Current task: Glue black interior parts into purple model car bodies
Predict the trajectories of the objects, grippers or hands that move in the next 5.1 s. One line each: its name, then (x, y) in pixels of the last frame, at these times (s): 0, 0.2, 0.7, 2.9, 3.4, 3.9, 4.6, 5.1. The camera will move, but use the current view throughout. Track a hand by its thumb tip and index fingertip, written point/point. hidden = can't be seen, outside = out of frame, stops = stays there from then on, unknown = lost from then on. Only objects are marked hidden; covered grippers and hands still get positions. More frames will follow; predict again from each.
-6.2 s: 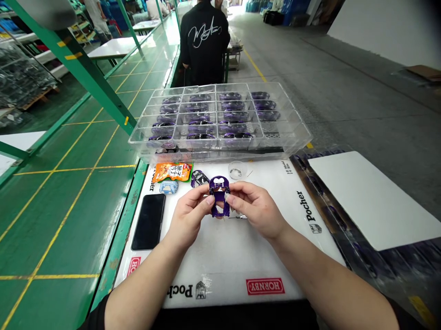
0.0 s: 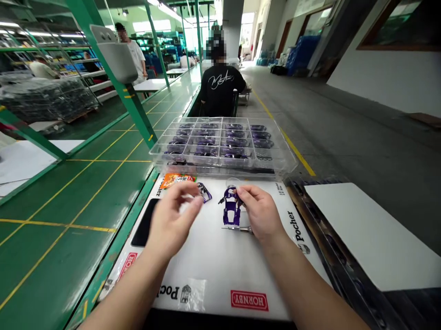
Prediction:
purple model car body: (232, 207) (231, 206) (227, 212) hidden hidden hidden (224, 214) (223, 212)
left hand: (209, 200)/(206, 190) (229, 224)/(228, 204) (224, 213)/(229, 212) unknown
right hand: (236, 188)/(232, 192) (233, 189)/(231, 195) (227, 193)/(227, 202) unknown

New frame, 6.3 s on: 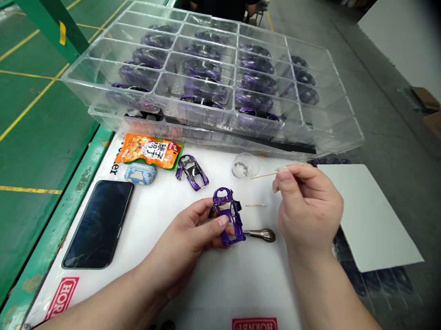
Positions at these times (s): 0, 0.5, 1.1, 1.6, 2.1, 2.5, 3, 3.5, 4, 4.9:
wooden toothpick: (263, 176) (246, 195) (245, 194) (244, 194) (252, 187) (251, 170) (250, 170) (259, 166) (259, 166) (242, 197)
right hand: (278, 171)/(277, 172) (258, 188)/(258, 190) (255, 187)/(255, 190) (253, 186)/(253, 190) (264, 182)/(266, 184) (260, 168)/(257, 169) (258, 167)/(256, 170) (270, 164)/(268, 164) (269, 164)/(269, 164) (258, 191)/(260, 192)

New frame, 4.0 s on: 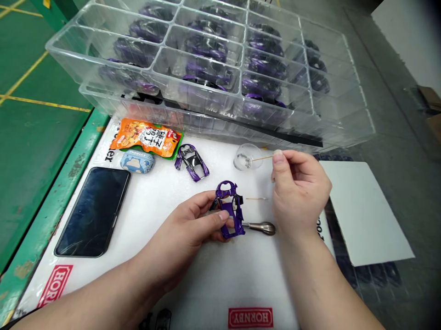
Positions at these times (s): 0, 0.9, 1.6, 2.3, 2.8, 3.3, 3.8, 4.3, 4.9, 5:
wooden toothpick: (263, 158) (245, 188) (231, 194) (231, 194) (273, 164) (266, 165) stops
left hand: (236, 211)/(236, 206) (241, 215)/(239, 208) (242, 214)/(240, 203) (241, 214)/(240, 202) (237, 215)/(237, 207) (240, 214)/(236, 205) (241, 216)/(235, 205) (242, 215)/(235, 205) (234, 207)/(229, 193) (233, 207)/(229, 190)
right hand: (274, 155)/(274, 155) (263, 182)/(264, 183) (242, 189)/(243, 190) (243, 189)/(243, 190) (288, 160)/(290, 164) (274, 159)/(270, 164) (273, 160)/(270, 166) (273, 158)/(268, 162) (287, 160)/(286, 154) (277, 175)/(274, 165)

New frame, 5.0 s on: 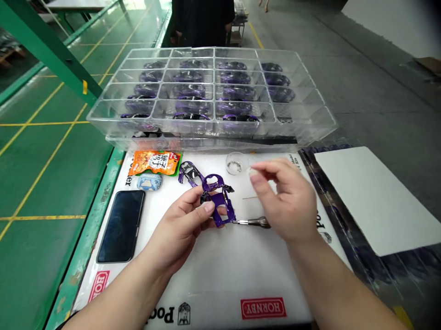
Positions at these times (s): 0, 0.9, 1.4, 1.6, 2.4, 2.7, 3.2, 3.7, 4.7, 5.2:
purple model car body: (218, 201) (219, 206) (214, 203) (213, 206) (219, 208) (219, 211) (213, 200) (223, 197) (218, 197) (217, 200)
left hand: (219, 202)/(219, 191) (216, 219)/(221, 195) (211, 208)/(214, 192) (208, 206)/(213, 192) (213, 210)/(217, 192) (217, 222)/(216, 197) (228, 235)/(215, 189) (231, 230)/(222, 188) (226, 218)/(210, 204) (230, 224)/(209, 209)
right hand: (249, 173)/(248, 166) (225, 207)/(225, 197) (230, 200)/(225, 189) (233, 198)/(228, 190) (228, 208)/(226, 199) (234, 200)/(226, 197) (245, 196)/(241, 193) (226, 203)/(230, 202) (223, 205)/(224, 214) (219, 202)/(223, 211)

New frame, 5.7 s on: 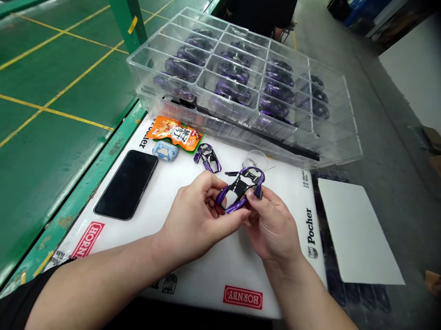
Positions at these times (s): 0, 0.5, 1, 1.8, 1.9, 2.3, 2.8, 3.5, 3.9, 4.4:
purple model car body: (241, 188) (240, 188) (239, 188) (245, 183) (245, 182) (250, 176) (257, 184) (258, 188) (255, 187) (254, 189)
left hand: (250, 216)/(227, 194) (249, 214)/(225, 194) (248, 211)/(224, 194) (247, 191)/(228, 196) (245, 189)/(230, 198) (241, 183)/(240, 194) (244, 186)/(256, 206) (250, 196)/(254, 201) (249, 198)/(251, 195) (251, 203)/(248, 193)
right hand: (245, 189)/(246, 199) (244, 187)/(245, 200) (242, 187)/(245, 198) (247, 183)/(241, 200) (247, 182)/(241, 201) (273, 180)/(263, 194) (258, 189)/(261, 173) (264, 189)/(261, 181) (265, 187)/(262, 177) (265, 185)/(259, 176)

